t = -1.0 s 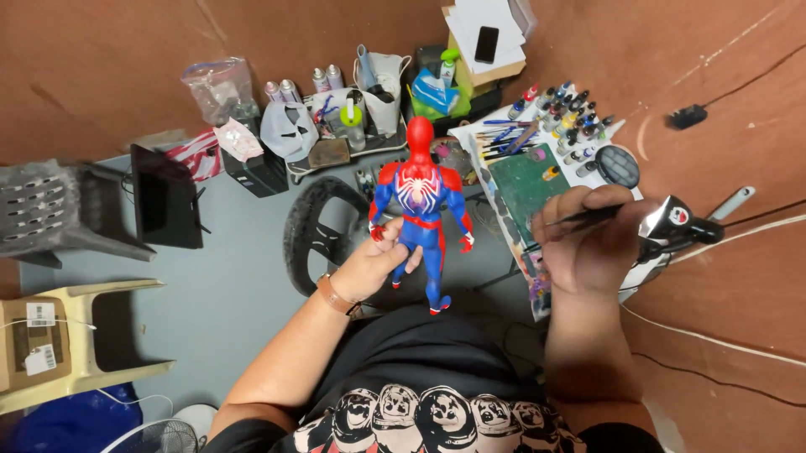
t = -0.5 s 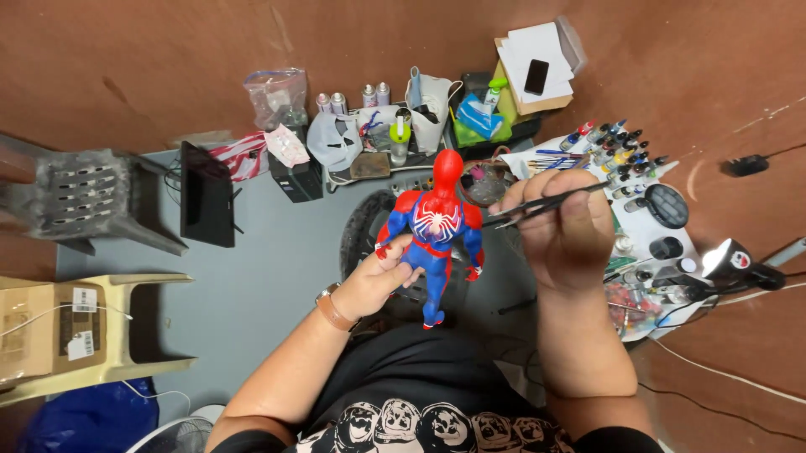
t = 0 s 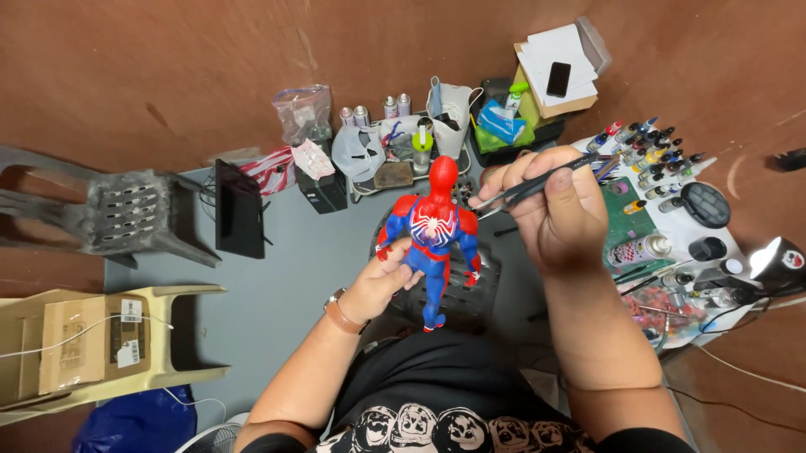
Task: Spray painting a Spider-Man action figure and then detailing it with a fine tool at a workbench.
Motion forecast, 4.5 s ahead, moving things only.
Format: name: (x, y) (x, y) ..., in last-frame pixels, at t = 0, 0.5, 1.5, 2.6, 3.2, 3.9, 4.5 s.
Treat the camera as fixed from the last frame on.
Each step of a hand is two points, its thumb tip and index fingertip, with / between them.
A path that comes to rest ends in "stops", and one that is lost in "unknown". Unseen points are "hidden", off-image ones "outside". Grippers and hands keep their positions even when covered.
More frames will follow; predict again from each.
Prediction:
red and blue Spider-Man action figure: (433, 238) (445, 243) (468, 243) stops
black fine-tipped tweezers: (534, 185) (566, 196) (583, 186) (580, 186) (575, 186) stops
left hand: (409, 267)/(429, 241) (427, 272)/(448, 243) (444, 271)/(462, 248) (441, 265)/(455, 244) (444, 263)/(457, 247) (445, 262)/(458, 241) (446, 260)/(460, 240)
right hand: (566, 167)/(536, 172) (596, 184)/(561, 190) (603, 173)/(575, 180) (587, 176)/(564, 185) (584, 176)/(562, 185) stops

